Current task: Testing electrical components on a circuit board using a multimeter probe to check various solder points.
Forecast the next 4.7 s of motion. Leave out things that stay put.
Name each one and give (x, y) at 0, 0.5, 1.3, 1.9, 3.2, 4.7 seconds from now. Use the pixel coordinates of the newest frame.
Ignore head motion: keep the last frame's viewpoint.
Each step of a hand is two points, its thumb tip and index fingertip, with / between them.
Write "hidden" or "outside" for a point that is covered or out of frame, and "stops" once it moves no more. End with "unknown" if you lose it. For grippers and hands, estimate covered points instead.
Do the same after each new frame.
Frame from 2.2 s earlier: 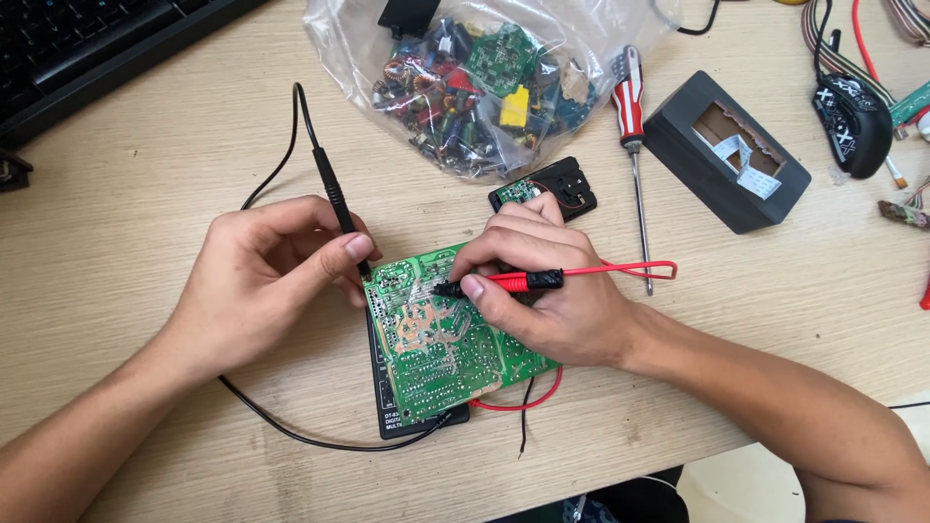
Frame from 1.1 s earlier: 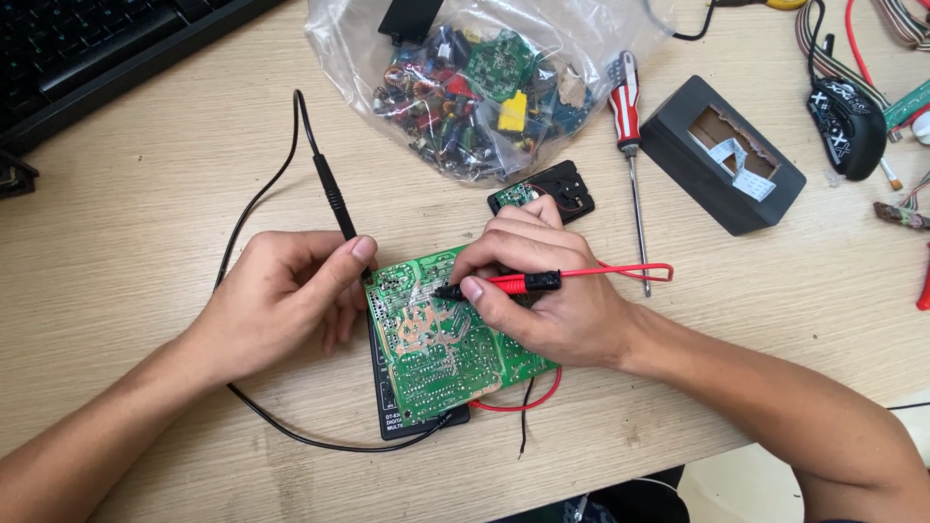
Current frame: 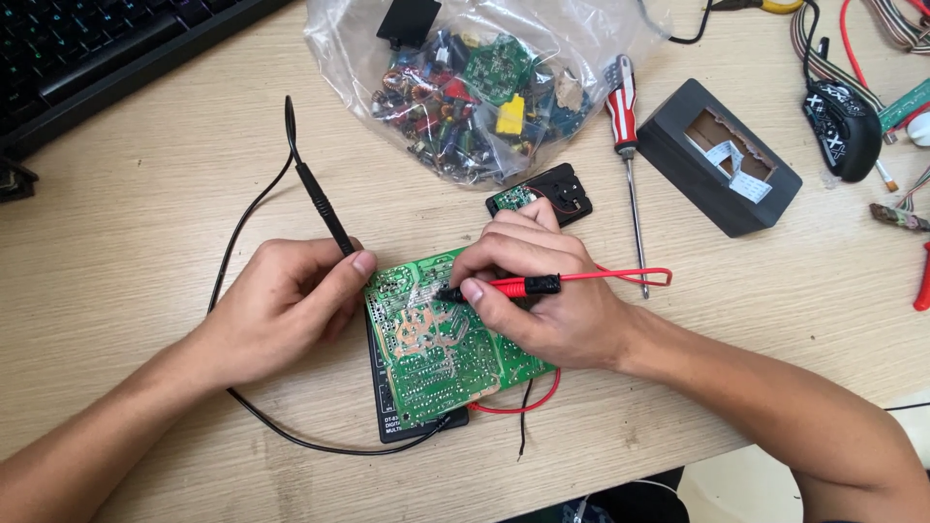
right hand: (463, 282)/(459, 287) (462, 286)/(458, 289) (458, 288)/(454, 286) (459, 297)/(453, 296) (459, 304)/(450, 304) (456, 306)/(449, 303)

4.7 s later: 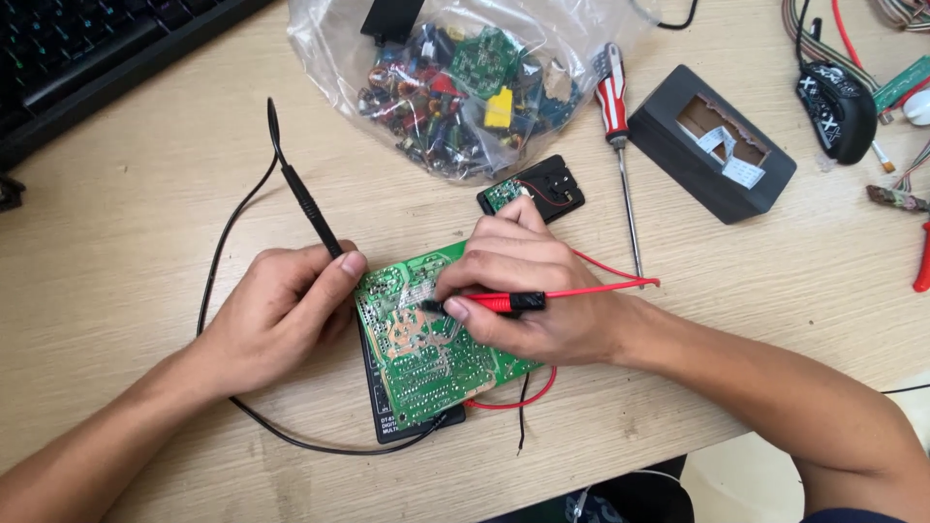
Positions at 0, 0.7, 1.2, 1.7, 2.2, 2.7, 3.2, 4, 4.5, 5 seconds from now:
red multimeter probe: (490, 302) (496, 301) (496, 297) (495, 297) (498, 300) (496, 298) (496, 301) (495, 297) (570, 244) (609, 226)
black multimeter probe: (314, 215) (317, 213) (316, 213) (315, 212) (315, 211) (317, 215) (317, 217) (320, 218) (408, 175) (388, 165)
large green circuit board: (450, 333) (448, 332) (449, 332) (448, 330) (449, 332) (450, 332) (451, 334) (458, 330) (530, 301) (534, 285)
left hand: (360, 259)/(335, 327) (365, 261)/(337, 327) (365, 260)/(335, 328) (365, 259)/(336, 327) (363, 260)/(335, 325) (366, 259)/(338, 323) (363, 260)/(337, 323) (369, 265)/(367, 324) (445, 223)/(414, 278) (440, 202)/(422, 274)
right hand: (447, 304)/(441, 301) (449, 297)/(440, 293) (449, 294)/(440, 291) (446, 293)/(440, 291) (454, 296)/(443, 296) (451, 294)/(443, 294) (452, 297)/(443, 297) (451, 297)/(441, 287) (532, 250)/(515, 248) (567, 215)/(555, 231)

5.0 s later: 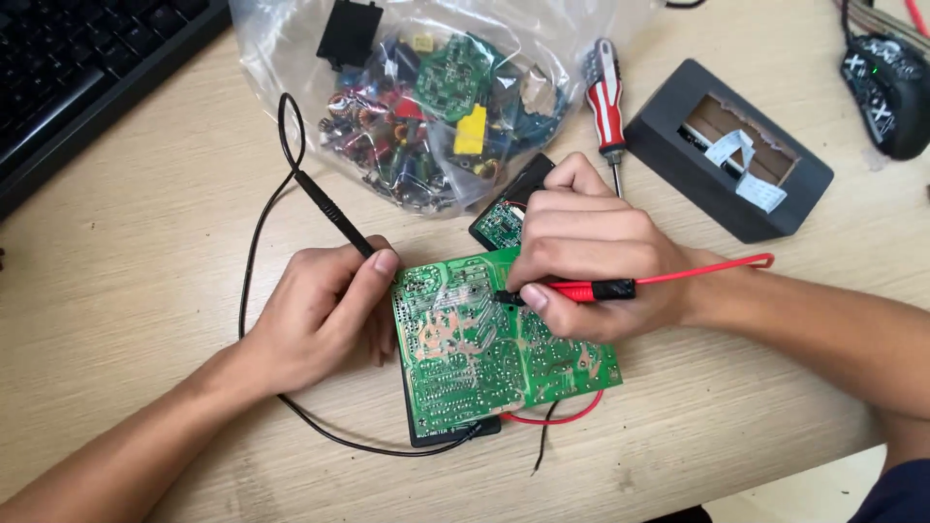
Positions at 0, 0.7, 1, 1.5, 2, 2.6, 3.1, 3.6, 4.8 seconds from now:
red multimeter probe: (571, 292) (559, 299) (556, 300) (549, 296) (546, 290) (554, 279) (547, 296) (540, 294) (539, 292)
right hand: (519, 285)/(516, 291) (507, 292)/(505, 300) (505, 293)/(503, 301) (498, 294)/(495, 295) (498, 288)/(495, 291) (504, 277)/(497, 279) (492, 292)/(490, 297) (484, 297)/(477, 299) (487, 296)/(482, 299)

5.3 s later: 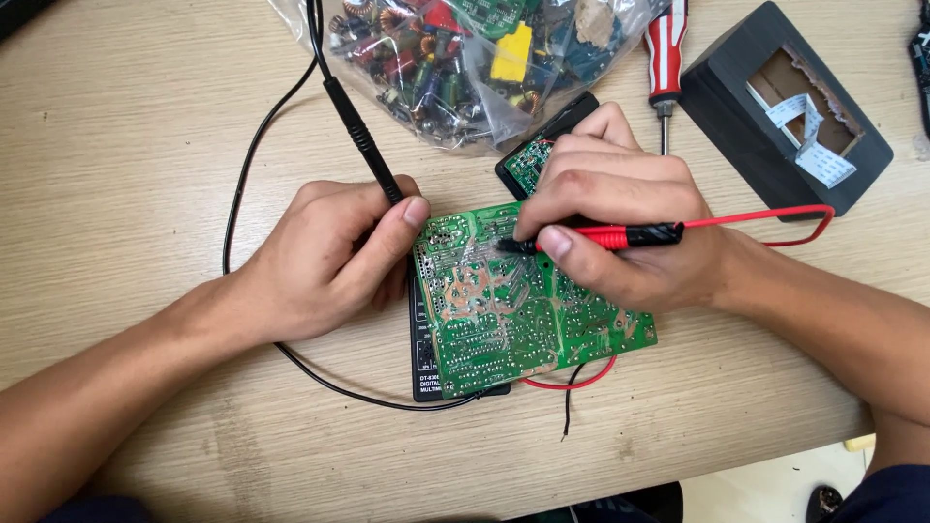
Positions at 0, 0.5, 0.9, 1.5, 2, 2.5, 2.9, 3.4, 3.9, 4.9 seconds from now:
red multimeter probe: (599, 238) (605, 235) (617, 217) (621, 246) (619, 250) (621, 248) (598, 265) (573, 267) (571, 284) (573, 276)
right hand: (542, 233)/(522, 238) (544, 230)/(528, 241) (561, 206)/(544, 218) (564, 229)/(555, 247) (564, 229)/(552, 251) (565, 227)/(554, 250) (539, 250)/(526, 253) (510, 256)/(504, 252) (509, 280)/(497, 268) (512, 275)/(495, 269)

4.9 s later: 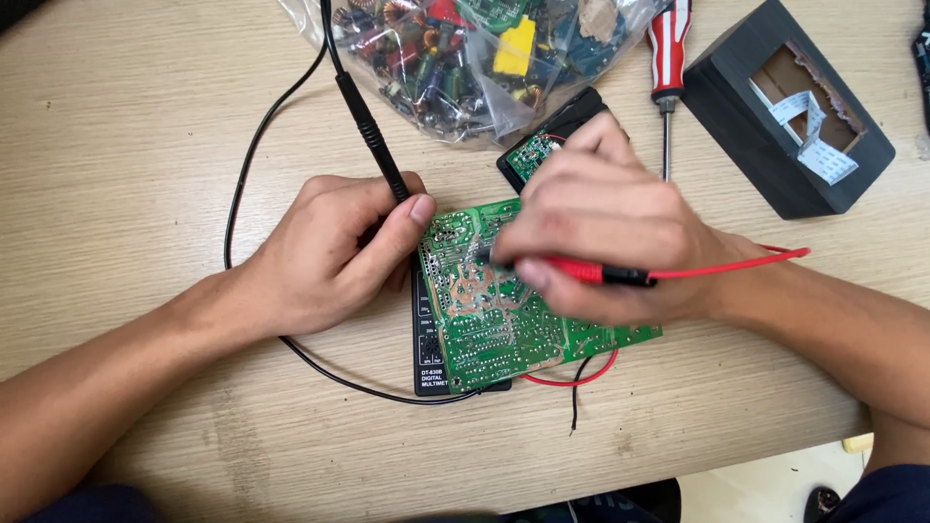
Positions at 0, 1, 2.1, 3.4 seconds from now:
right hand: (513, 267)/(496, 261) (517, 251)/(502, 255) (517, 243)/(503, 246) (517, 258)/(500, 253)

